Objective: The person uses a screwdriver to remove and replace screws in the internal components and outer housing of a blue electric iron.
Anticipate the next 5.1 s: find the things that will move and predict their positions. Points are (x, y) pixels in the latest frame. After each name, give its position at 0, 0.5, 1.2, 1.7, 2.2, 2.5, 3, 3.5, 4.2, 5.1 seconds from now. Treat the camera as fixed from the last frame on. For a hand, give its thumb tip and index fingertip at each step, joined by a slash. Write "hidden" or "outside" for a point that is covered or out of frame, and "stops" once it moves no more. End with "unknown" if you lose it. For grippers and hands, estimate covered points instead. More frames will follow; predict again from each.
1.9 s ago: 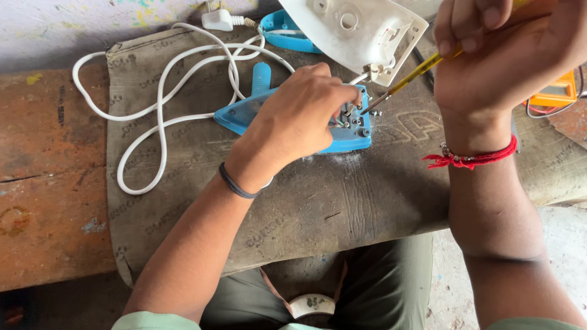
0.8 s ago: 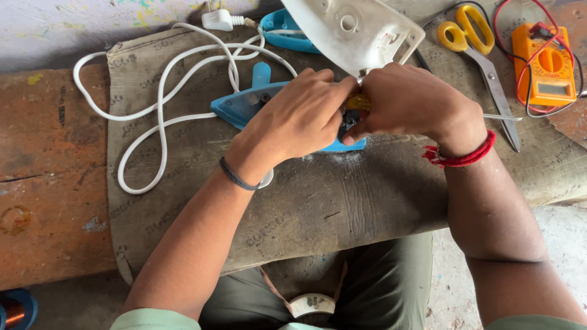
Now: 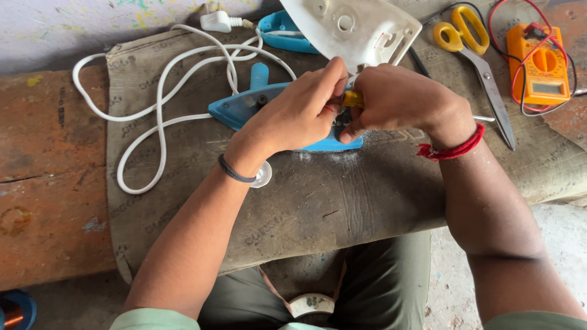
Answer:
yellow screwdriver: (399, 105) (450, 62) (405, 112) (395, 110) (392, 108) (393, 112) (386, 111) (480, 59) (420, 68) (426, 75)
blue iron base: (292, 116) (290, 116) (288, 117) (291, 118) (301, 116) (300, 116) (300, 116) (291, 116) (300, 122) (305, 116)
left hand: (334, 106)/(337, 91) (330, 102)/(340, 97) (320, 109)/(338, 85) (321, 108)/(335, 86) (281, 32)/(285, 22) (269, 27)/(273, 22) (274, 30)/(279, 25) (330, 145)/(332, 110) (326, 154)/(339, 71) (324, 148)/(314, 70)
right hand: (346, 145)/(367, 122) (413, 91)/(399, 88) (344, 114)/(359, 116) (348, 120)/(352, 120) (337, 122)/(353, 120) (341, 118)/(359, 122) (342, 120)/(355, 122) (471, 9)/(462, 16) (366, 85)/(375, 82) (374, 84)/(366, 68)

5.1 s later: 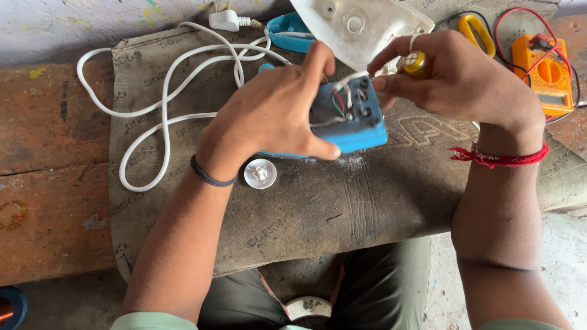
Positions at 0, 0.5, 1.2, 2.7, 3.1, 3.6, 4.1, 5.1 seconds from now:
yellow screwdriver: (433, 81) (486, 77) (452, 77) (447, 86) (446, 84) (442, 82) (433, 85) (438, 86)
blue iron base: (310, 117) (303, 126) (303, 126) (300, 127) (299, 128) (299, 128) (298, 127) (294, 126)
left hand: (328, 151)/(320, 72) (341, 122)/(343, 62) (291, 34)/(291, 28) (333, 132)/(329, 136) (333, 124)/(333, 133) (328, 124)/(333, 130) (325, 123)/(332, 130) (330, 118)/(336, 115)
right hand: (381, 88)/(373, 72) (489, 18)/(474, 35) outside/(512, 45) (580, 22)/(494, 64) (578, 21)/(490, 65) (572, 17)/(485, 59) (577, 3)/(502, 58) outside/(505, 66)

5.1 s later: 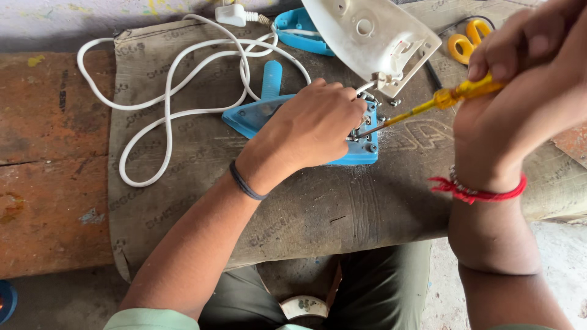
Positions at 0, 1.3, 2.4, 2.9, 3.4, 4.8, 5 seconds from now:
yellow screwdriver: (454, 94) (437, 89) (430, 110) (516, 111) (456, 141) (466, 150) (466, 150)
left hand: (340, 121)/(346, 118) (345, 116)/(348, 120) (360, 106)/(357, 113) (360, 108)/(358, 114) (360, 108)/(368, 101) (362, 125)/(345, 115) (354, 142)/(334, 130)
right hand: outside/(524, 77) (448, 92)/(461, 67) (456, 111)/(457, 92) (464, 121)/(459, 104) (381, 141)/(387, 118) (363, 109)/(362, 114) (357, 107)/(358, 115)

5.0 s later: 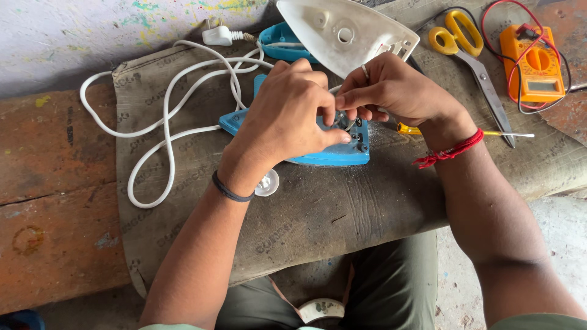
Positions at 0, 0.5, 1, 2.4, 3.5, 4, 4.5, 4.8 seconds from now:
left hand: (342, 136)/(320, 128) (338, 123)/(324, 120) (337, 125)/(322, 120) (331, 122)/(324, 116) (326, 116)/(321, 109) (321, 120)/(318, 115) (324, 115)/(321, 108) (324, 102)/(322, 99)
right hand: (341, 103)/(344, 110) (342, 99)/(345, 109) (342, 103)/(342, 110) (341, 118)/(335, 109) (334, 125)/(331, 104) (336, 123)/(337, 94) (343, 114)/(329, 103) (332, 107)/(330, 96)

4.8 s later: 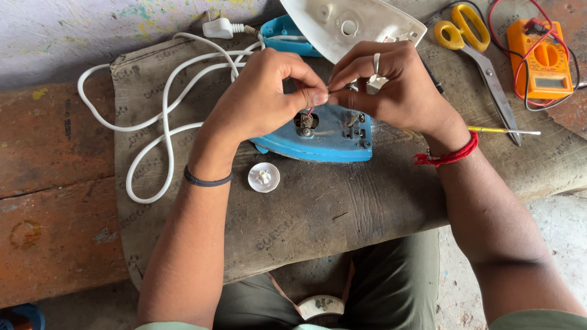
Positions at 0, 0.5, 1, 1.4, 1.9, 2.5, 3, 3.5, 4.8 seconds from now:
small metal terminal screw: hidden (327, 84) (328, 81) (328, 79) hidden hidden (333, 64) stops
left hand: (325, 97)/(323, 94) (321, 88)/(320, 81) (326, 85)/(325, 75) (325, 81)/(323, 78) (327, 73)/(326, 73) (329, 69)/(327, 72) (330, 71)/(333, 66) (325, 70)/(329, 65) (328, 68)/(328, 67)
right hand: (333, 102)/(332, 91) (335, 94)/(334, 83) (334, 91)/(332, 83) (330, 86)/(336, 75) (337, 78)/(338, 69) (336, 79)/(339, 70) (338, 68)/(342, 63) (335, 74)/(341, 69) (337, 72)/(337, 60)

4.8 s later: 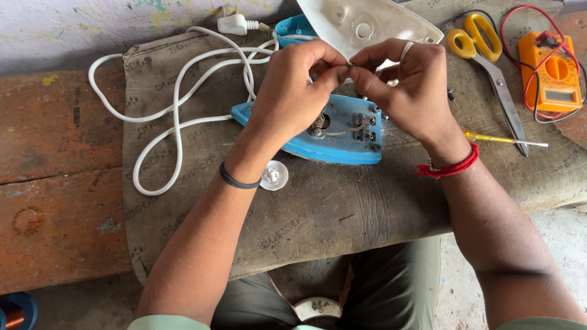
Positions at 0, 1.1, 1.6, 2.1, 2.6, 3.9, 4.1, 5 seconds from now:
left hand: (345, 67)/(344, 66) (345, 62)/(343, 60) (345, 62)/(345, 57) (340, 61)/(330, 52) (343, 66)/(340, 45) (342, 67)/(324, 57) (339, 66)/(323, 55) (351, 67)/(339, 60)
right hand: (353, 71)/(354, 59) (357, 61)/(353, 58) (355, 66)/(352, 57) (353, 66)/(350, 56) (355, 67)/(349, 56) (361, 49)/(356, 75) (367, 62)/(358, 55) (359, 71)/(359, 65)

